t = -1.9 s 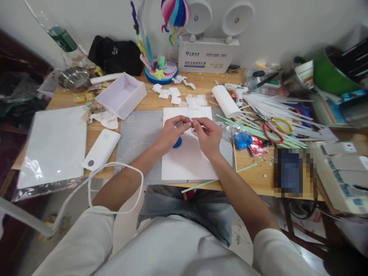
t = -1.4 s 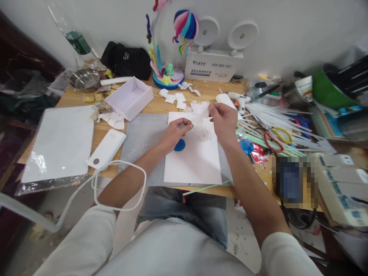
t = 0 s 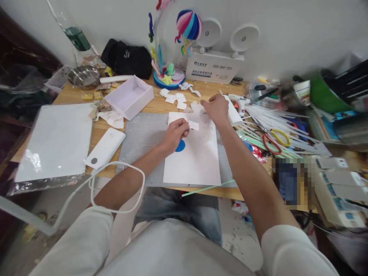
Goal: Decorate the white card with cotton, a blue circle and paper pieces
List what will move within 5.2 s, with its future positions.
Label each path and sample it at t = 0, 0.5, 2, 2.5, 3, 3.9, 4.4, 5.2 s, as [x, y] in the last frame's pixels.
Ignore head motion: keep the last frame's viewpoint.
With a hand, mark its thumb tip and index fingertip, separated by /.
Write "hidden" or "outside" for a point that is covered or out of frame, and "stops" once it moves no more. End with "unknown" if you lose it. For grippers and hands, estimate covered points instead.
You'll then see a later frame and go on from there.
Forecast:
left hand: [190, 127]/[184, 130] [188, 127]/[187, 122] [197, 130]/[199, 129] [199, 130]/[200, 129] [195, 128]/[198, 126] stops
right hand: [203, 102]/[208, 102] [208, 110]/[210, 103] [202, 130]/[198, 132] [203, 129]/[201, 131] [202, 130]/[206, 129] [200, 128]/[200, 131] stops

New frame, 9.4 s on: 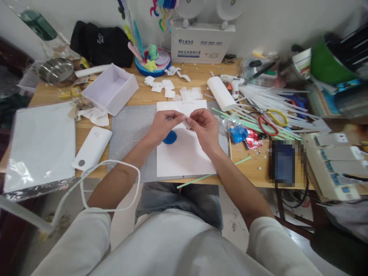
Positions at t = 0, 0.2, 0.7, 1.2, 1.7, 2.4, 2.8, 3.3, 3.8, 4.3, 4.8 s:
right hand: [185, 118]/[192, 118] [186, 117]/[192, 116] [188, 118]/[193, 116] [188, 117]/[194, 114] [187, 118]/[188, 118] [188, 119]/[185, 118] [190, 120]/[185, 121] stops

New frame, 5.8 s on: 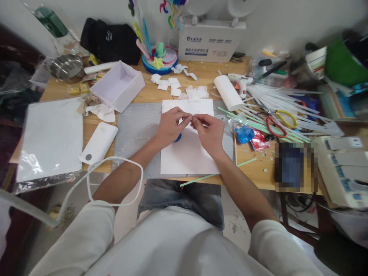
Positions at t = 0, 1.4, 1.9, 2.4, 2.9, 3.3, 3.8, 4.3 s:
small white tissue piece: [192, 117] [192, 117] [193, 117] [192, 118] [190, 117] [176, 113] [195, 117] [194, 117]
left hand: [189, 117]/[192, 119] [190, 119]/[192, 119] [190, 118]/[192, 120] [189, 117]/[192, 118] [187, 111]/[189, 115] [176, 101]/[176, 114] [184, 112]/[179, 112] [194, 114]/[190, 119]
right hand: [192, 118]/[190, 119] [192, 118]/[192, 120] [193, 117]/[192, 120] [193, 117]/[193, 120] [199, 116]/[196, 114] [189, 127]/[187, 122] [197, 113]/[199, 114] [194, 116]/[198, 114]

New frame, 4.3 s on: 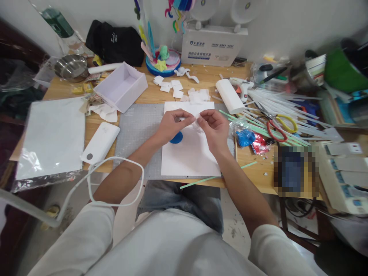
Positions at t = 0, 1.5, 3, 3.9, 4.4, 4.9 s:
left hand: [196, 117]/[192, 121] [187, 113]/[186, 118] [191, 121]/[194, 117] [192, 123]/[194, 116] [193, 122]/[195, 120] [190, 117]/[189, 126]
right hand: [197, 118]/[201, 116] [196, 119]/[196, 121] [195, 120]/[194, 119] [193, 119]/[193, 120] stops

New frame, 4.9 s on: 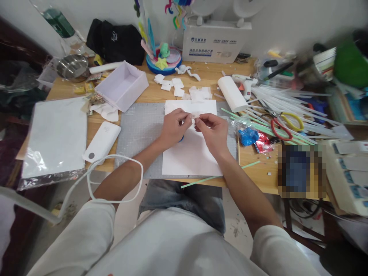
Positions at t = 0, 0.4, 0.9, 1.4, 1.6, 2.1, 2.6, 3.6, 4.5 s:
small white tissue piece: [193, 119] [192, 119] [190, 116] [184, 111] [186, 109] [189, 110] [188, 113] [193, 113] [193, 115]
thin white tissue layer: hidden [197, 121] [200, 116] [200, 98] [200, 93] [200, 93] hidden hidden hidden
thin white tissue layer: hidden hidden hidden hidden hidden [191, 108] [200, 94] [202, 94] hidden
left hand: [191, 116]/[191, 125] [188, 112]/[188, 122] [183, 109]/[188, 116] [179, 106]/[184, 113] [179, 107]/[184, 114] [183, 110]/[186, 116] [184, 112]/[191, 109] [192, 112]/[190, 115] [195, 115]/[192, 118]
right hand: [195, 119]/[196, 120] [199, 118]/[201, 119] [204, 118]/[208, 118] unknown

